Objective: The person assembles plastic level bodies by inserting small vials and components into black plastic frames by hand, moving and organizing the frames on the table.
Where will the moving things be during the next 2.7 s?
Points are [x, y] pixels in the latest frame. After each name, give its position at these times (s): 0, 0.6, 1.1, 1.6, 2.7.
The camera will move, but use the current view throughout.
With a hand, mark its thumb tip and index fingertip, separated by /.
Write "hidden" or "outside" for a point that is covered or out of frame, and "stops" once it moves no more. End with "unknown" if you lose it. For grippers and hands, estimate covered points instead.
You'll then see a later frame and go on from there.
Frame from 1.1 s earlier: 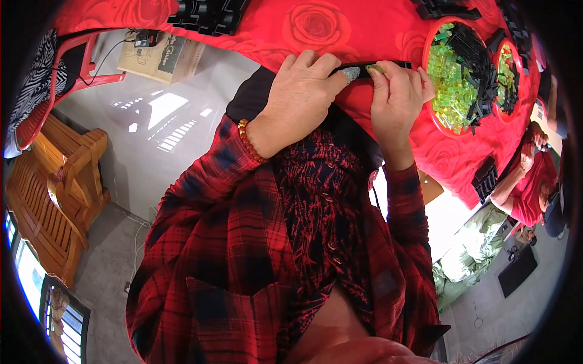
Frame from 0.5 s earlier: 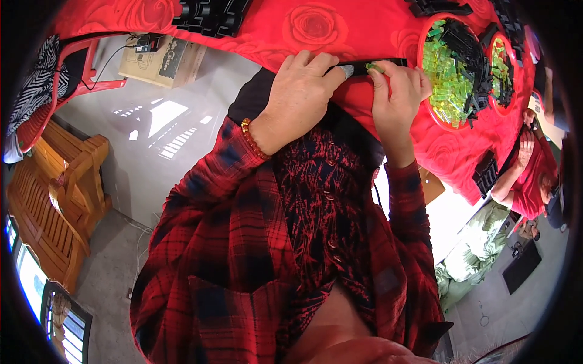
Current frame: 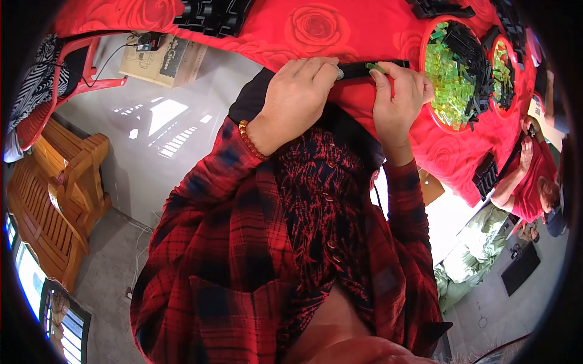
black plastic level frame: [360, 69] [356, 71] [359, 71] [359, 71] [382, 103]
left hand: [327, 83]/[330, 73] [325, 87]/[315, 54] [326, 86]/[316, 59] [326, 86]/[316, 60] [344, 119]/[327, 55]
right hand: [374, 70]/[379, 67] [371, 66]/[378, 62] [376, 73]/[381, 68] [371, 70]/[377, 64] [449, 106]/[454, 84]

